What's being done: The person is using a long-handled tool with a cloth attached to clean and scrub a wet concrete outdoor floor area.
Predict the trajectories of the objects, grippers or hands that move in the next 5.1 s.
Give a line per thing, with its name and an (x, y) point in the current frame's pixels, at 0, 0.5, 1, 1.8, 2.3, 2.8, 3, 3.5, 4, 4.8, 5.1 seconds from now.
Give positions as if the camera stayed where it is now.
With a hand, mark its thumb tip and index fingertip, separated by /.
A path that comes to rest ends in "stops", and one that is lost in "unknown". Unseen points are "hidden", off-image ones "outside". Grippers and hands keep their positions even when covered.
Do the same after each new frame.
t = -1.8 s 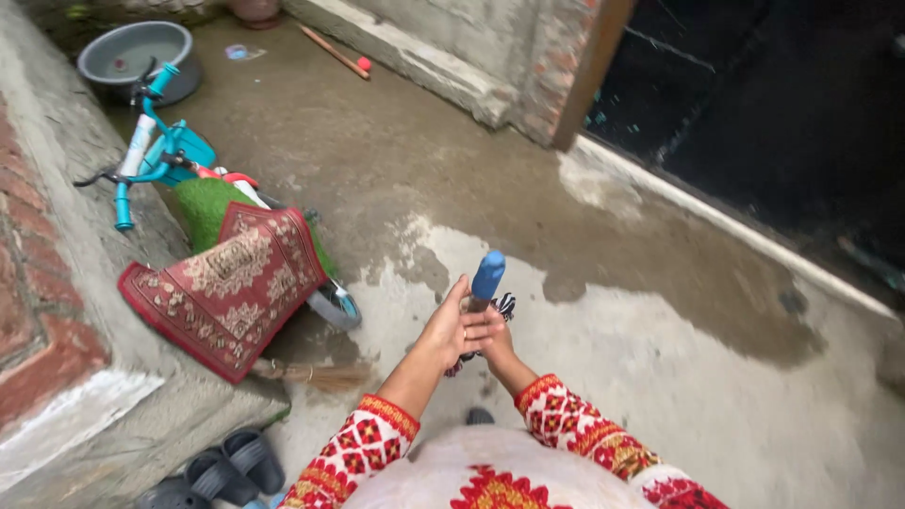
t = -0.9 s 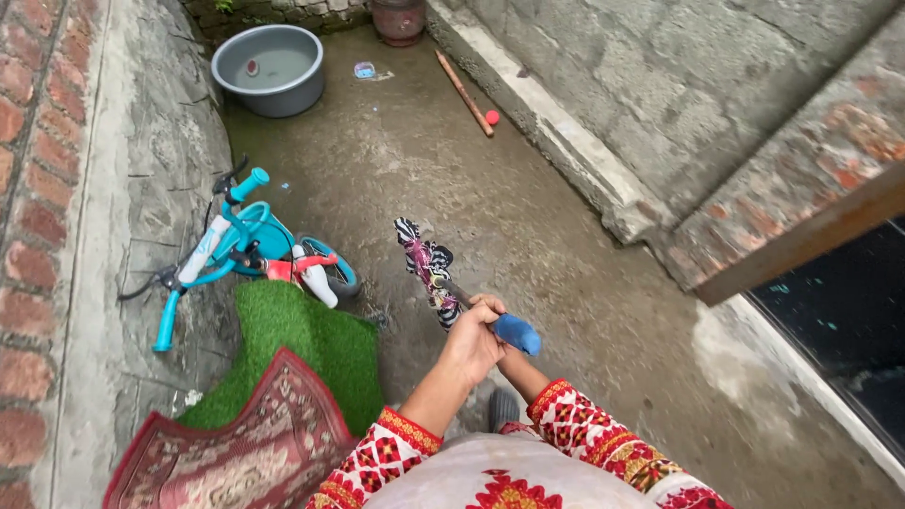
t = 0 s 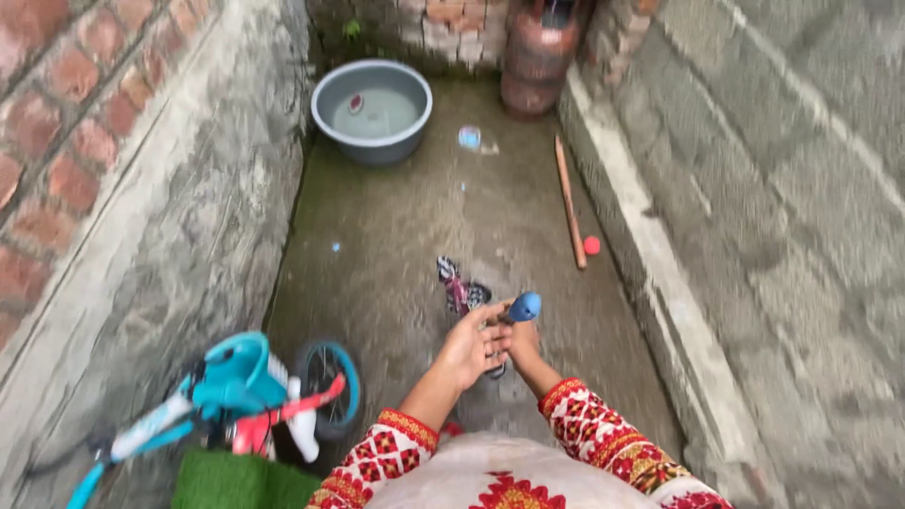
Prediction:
blue-handled mop with striped cloth: (484, 308) (445, 161) (403, 38) (368, 11) (364, 12) (358, 19) (355, 27) (342, 10) (361, 14) outside outside
left hand: (487, 307)/(504, 311) (398, 170)/(407, 174) (345, 89)/(352, 94) (315, 43)/(320, 46) (331, 41)/(336, 45) (326, 45)/(329, 49) (326, 52)/(328, 58) (326, 48)/(327, 53) (325, 38)/(329, 44) (320, 11)/(324, 14) (326, 40)/(328, 43)
right hand: (501, 307)/(499, 309) (455, 151)/(461, 153) (413, 37)/(417, 35) (374, 16)/(377, 18) (374, 20)/(374, 24) (368, 29)/(366, 31) (368, 39)/(365, 43) (337, 7)/(340, 13) (353, 9)/(353, 13) outside outside

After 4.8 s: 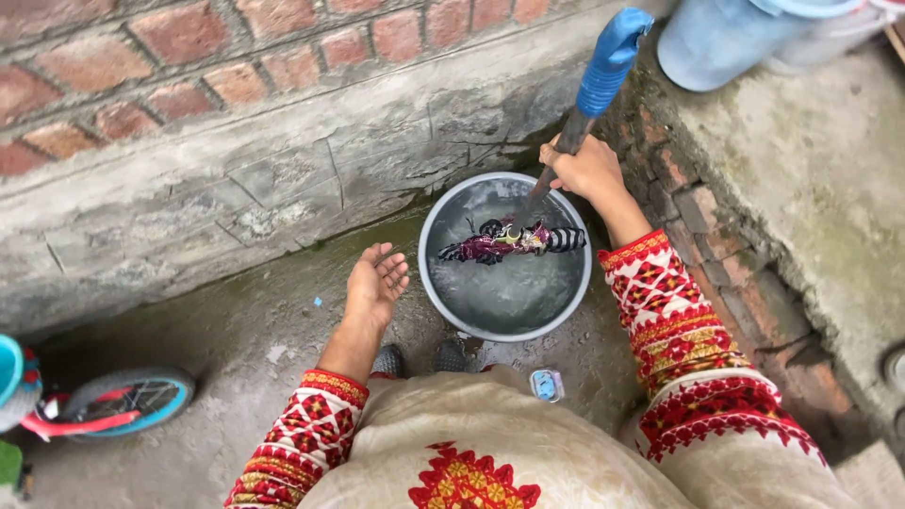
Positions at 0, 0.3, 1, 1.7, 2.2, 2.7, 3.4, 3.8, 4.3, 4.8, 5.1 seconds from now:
blue-handled mop with striped cloth: (544, 181) (467, 187) (22, 506) outside outside outside outside outside outside outside outside
left hand: (376, 248)/(390, 246) (336, 284)/(349, 279) outside outside outside outside outside outside outside outside outside
right hand: (544, 150)/(548, 159) (453, 158)/(465, 167) (27, 497)/(59, 474) outside outside outside outside outside outside outside outside

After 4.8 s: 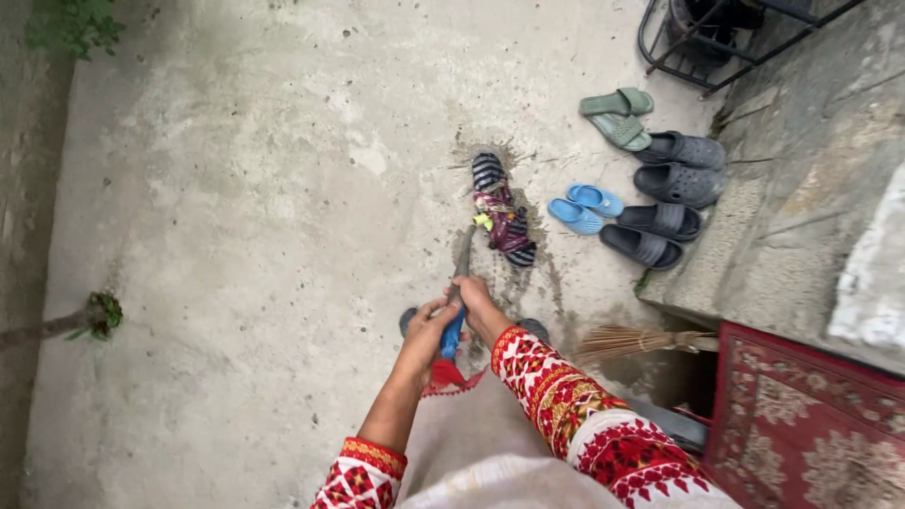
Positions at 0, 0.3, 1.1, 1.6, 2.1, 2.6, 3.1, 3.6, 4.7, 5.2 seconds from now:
blue-handled mop with striped cloth: (468, 249) (444, 237) (447, 221) (464, 214) (501, 199) (529, 175) (546, 176) (565, 120) outside outside
left hand: (455, 300)/(452, 296) (422, 310)/(421, 295) (402, 292)/(408, 275) (410, 281)/(419, 264) (500, 230)/(508, 231) (511, 203)/(515, 210) (536, 199)/(544, 206) (564, 130)/(571, 155) outside outside
right hand: (454, 273)/(449, 278) (435, 273)/(434, 273) (429, 261)/(428, 258) (443, 249)/(443, 246) (504, 219)/(495, 224) (512, 202)/(504, 206) (524, 197)/(525, 203) (565, 152)/(566, 159) outside outside

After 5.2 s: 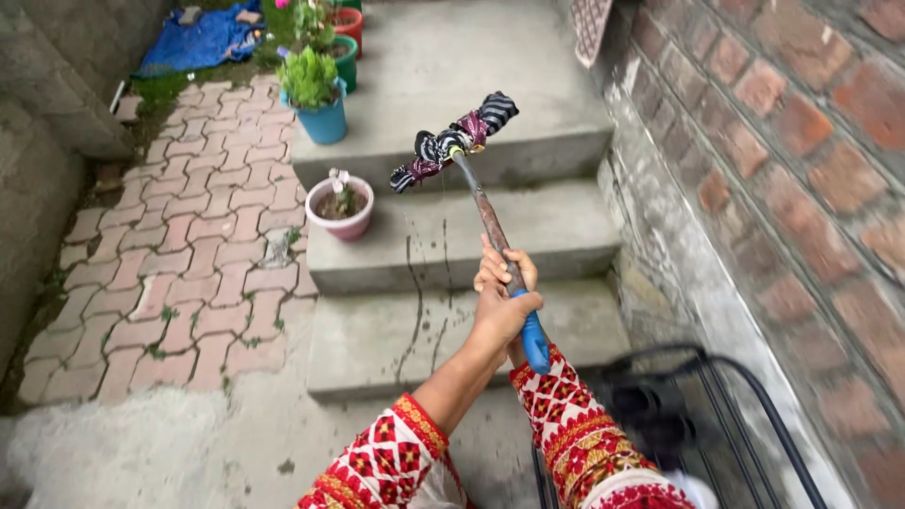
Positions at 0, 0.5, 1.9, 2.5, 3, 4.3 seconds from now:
blue-handled mop with striped cloth: (486, 212) (467, 98) outside outside outside outside
left hand: (537, 298)/(511, 274) (496, 158)/(471, 151) outside outside outside outside
right hand: (506, 264)/(508, 247) (475, 123)/(462, 128) (494, 11)/(496, 21) outside outside outside

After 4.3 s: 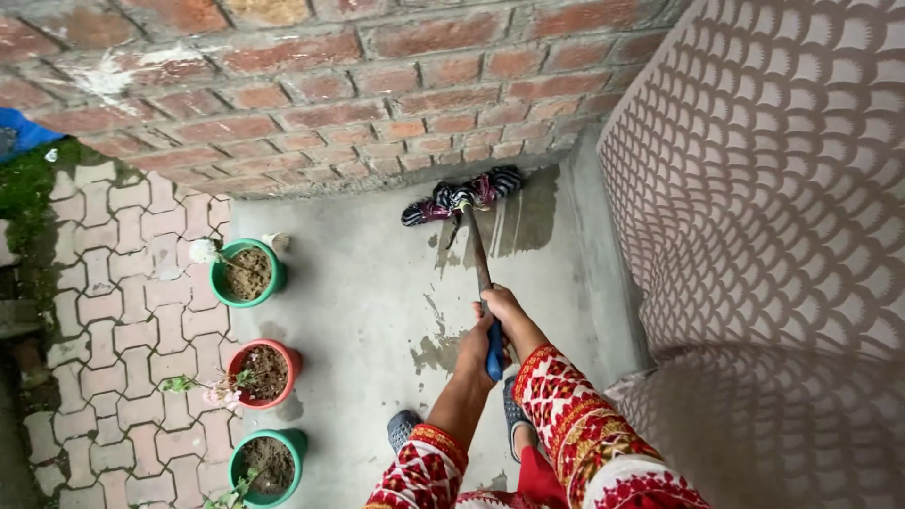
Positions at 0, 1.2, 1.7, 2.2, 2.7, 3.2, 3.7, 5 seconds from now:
blue-handled mop with striped cloth: (478, 252) (435, 266) (397, 321) (368, 268) (399, 340) (496, 279) (540, 289) (525, 217)
left hand: (488, 313)/(500, 327) (433, 354)/(440, 366) (401, 410)/(398, 423) (358, 318)/(376, 329) (405, 435)/(415, 447) (506, 357)/(517, 371) (565, 385)/(573, 398) (541, 277)/(544, 287)
right hand: (484, 291)/(480, 292) (442, 313)/(434, 314) (400, 369)/(402, 381) (378, 307)/(378, 303) (404, 400)/(403, 399) (496, 326)/(496, 325) (548, 347)/(541, 337) (509, 262)/(514, 272)

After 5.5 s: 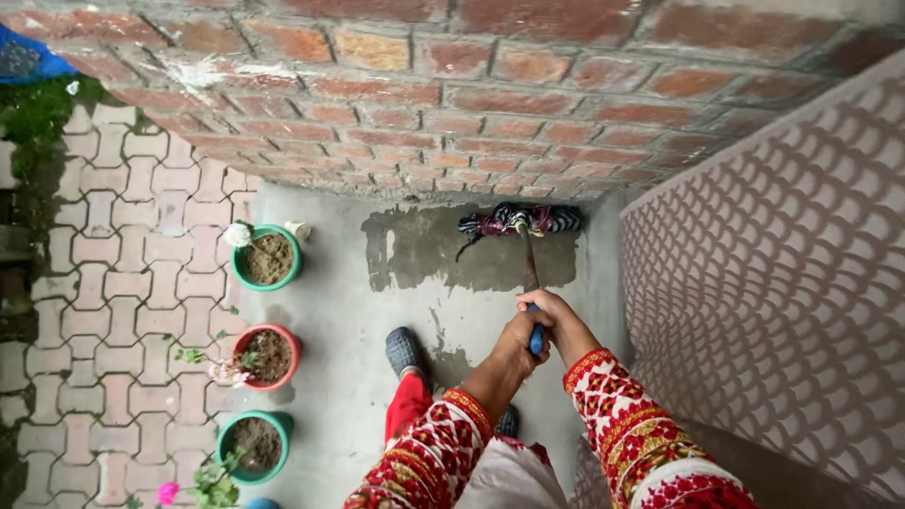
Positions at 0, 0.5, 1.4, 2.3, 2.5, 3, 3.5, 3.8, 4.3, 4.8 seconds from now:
blue-handled mop with striped cloth: (529, 263) (408, 230) (491, 227) (589, 195) (591, 212) (562, 222) (513, 216) (409, 210) (352, 211) (322, 192)
left hand: (549, 321)/(543, 325) (415, 281)/(412, 287) (532, 286)/(523, 291) (628, 192)/(606, 186) (639, 265)/(621, 247) (600, 275)/(593, 266) (524, 263)/(519, 252) (404, 261)/(411, 246) (339, 256)/(351, 246) (289, 221)/(301, 215)
right hand: (514, 298)/(522, 307) (405, 274)/(409, 281) (497, 263)/(497, 272) (596, 226)/(587, 217) (582, 238)/(578, 249) (540, 263)/(545, 270) (505, 241)/(504, 247) (405, 237)/(406, 248) (366, 240)/(361, 252) (327, 229)/(332, 233)

